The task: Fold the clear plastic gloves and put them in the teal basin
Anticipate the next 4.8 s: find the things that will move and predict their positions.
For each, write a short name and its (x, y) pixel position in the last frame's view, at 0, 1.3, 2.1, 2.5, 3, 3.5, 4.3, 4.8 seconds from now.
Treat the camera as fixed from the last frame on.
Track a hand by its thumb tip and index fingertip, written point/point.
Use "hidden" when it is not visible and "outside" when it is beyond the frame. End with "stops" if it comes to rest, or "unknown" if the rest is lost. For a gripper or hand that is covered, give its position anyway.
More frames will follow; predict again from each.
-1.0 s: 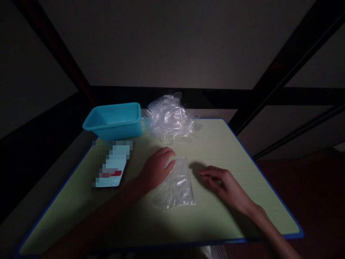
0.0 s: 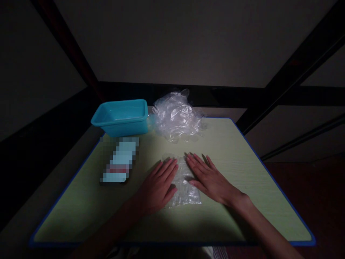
clear plastic glove: (181, 181) (179, 180) (179, 178) (178, 180) (176, 178) (175, 169) stops
left hand: (172, 187)/(178, 168) (179, 207)/(178, 199) (175, 195)/(178, 199) (161, 195)/(167, 183) (153, 187)/(157, 176) (154, 179)/(154, 166) (154, 174)/(151, 162) (154, 177)/(150, 162)
right hand: (188, 184)/(185, 158) (200, 202)/(194, 206) (198, 195)/(188, 183) (200, 192)/(188, 185) (199, 182)/(195, 188) (192, 166)/(194, 175) (194, 167)/(191, 162) (194, 167)/(191, 161)

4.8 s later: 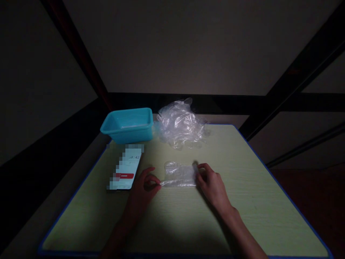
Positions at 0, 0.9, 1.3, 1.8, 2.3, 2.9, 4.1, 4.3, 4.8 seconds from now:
clear plastic glove: (180, 175) (179, 176) (180, 176) (178, 175) (175, 170) (176, 170) (184, 175) (184, 175) (189, 173)
left hand: (159, 184)/(156, 169) (161, 183)/(160, 166) (160, 184)/(160, 166) (163, 179)/(167, 171) (190, 185)/(194, 170) (190, 185)/(191, 168) (182, 184)/(178, 166) (182, 184)/(178, 166) (177, 184)/(180, 166)
right hand: (199, 174)/(195, 169) (200, 176)/(196, 166) (201, 176)/(198, 166) (199, 181)/(191, 166) (194, 184)/(189, 167) (193, 182)/(189, 166) (192, 183)/(190, 166) (193, 183)/(191, 166) (164, 185)/(172, 165)

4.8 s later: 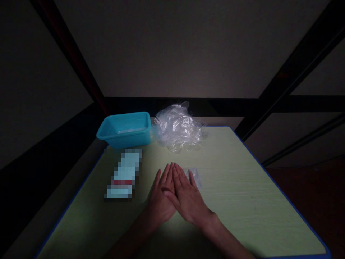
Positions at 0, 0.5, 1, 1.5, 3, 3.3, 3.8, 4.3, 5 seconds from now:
clear plastic glove: (189, 177) (181, 178) stops
left hand: (177, 189)/(180, 169) (183, 189)/(177, 170) (183, 190)/(178, 170) (182, 189)/(179, 170) (176, 185)/(179, 170) (175, 185)/(179, 169) (178, 184)/(176, 169) (177, 185)/(173, 168) (172, 209)/(177, 200)
right hand: (165, 191)/(172, 169) (179, 187)/(186, 168) (181, 191)/(184, 170) (182, 190)/(186, 170) (189, 184)/(187, 169) (189, 185)/(188, 168) (184, 187)/(188, 168) (183, 188)/(190, 168) (204, 204)/(199, 188)

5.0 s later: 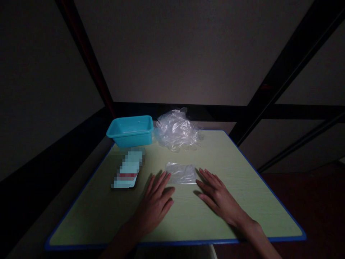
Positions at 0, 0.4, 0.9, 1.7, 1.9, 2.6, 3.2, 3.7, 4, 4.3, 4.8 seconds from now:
clear plastic glove: (181, 174) (182, 174) (181, 175) (180, 172) (180, 174) (181, 182) (181, 179) (181, 176) (182, 174) stops
left hand: (171, 198)/(176, 192) (163, 180)/(164, 173) (175, 189)/(182, 190) (180, 190)/(182, 196) (178, 187)/(181, 196) (168, 192)/(179, 186) (167, 190)/(177, 184) (170, 186)/(174, 185) (171, 181)/(172, 185) (171, 178)/(170, 172) (171, 177)/(169, 168)
right hand: (199, 195)/(195, 183) (191, 213)/(186, 192) (194, 189)/(191, 189) (185, 192)/(183, 195) (186, 197)/(183, 190) (189, 188)/(185, 193) (189, 191)/(189, 193) (188, 183)/(188, 186) (188, 175)/(189, 179) (186, 172)/(189, 173) (184, 173)/(187, 172)

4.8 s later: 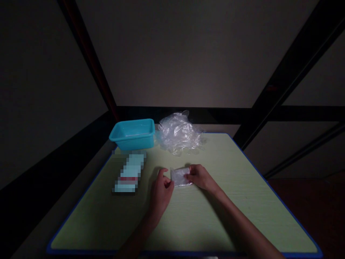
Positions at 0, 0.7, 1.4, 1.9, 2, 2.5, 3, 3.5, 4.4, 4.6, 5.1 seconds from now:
left hand: (171, 182)/(170, 172) (171, 182)/(171, 171) (186, 197)/(184, 176) (182, 196)/(184, 174) (182, 196)/(183, 174) (182, 197)/(184, 174) (183, 197)/(184, 174) (185, 197)/(182, 174) (175, 185)/(181, 178) (177, 178)/(177, 178) (184, 170)/(180, 171)
right hand: (185, 178)/(188, 177) (189, 178)/(189, 173) (186, 177)/(180, 170) (175, 194)/(174, 172) (175, 194)/(176, 172) (177, 195)/(177, 171) (176, 194)/(178, 173) (179, 193)/(179, 171) (188, 181)/(182, 183) (188, 173)/(187, 173) (193, 164)/(192, 152)

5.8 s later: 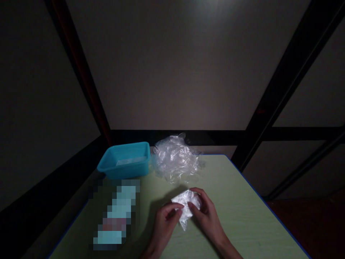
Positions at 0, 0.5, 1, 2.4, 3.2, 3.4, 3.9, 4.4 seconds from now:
clear plastic glove: (186, 206) (186, 211) (187, 211) (187, 208) (182, 200) (183, 200) (184, 202) (184, 207)
left hand: (183, 209)/(183, 208) (185, 216)/(184, 207) (185, 217)/(183, 198) (180, 206)/(175, 191) (180, 204)/(167, 186) (180, 204)/(167, 186) (180, 209)/(179, 196) (181, 217)/(179, 196)
right hand: (189, 202)/(189, 192) (185, 212)/(183, 204) (186, 213)/(183, 192) (193, 201)/(192, 183) (187, 215)/(182, 201) (183, 216)/(179, 202) (185, 219)/(181, 196) (187, 223)/(181, 196)

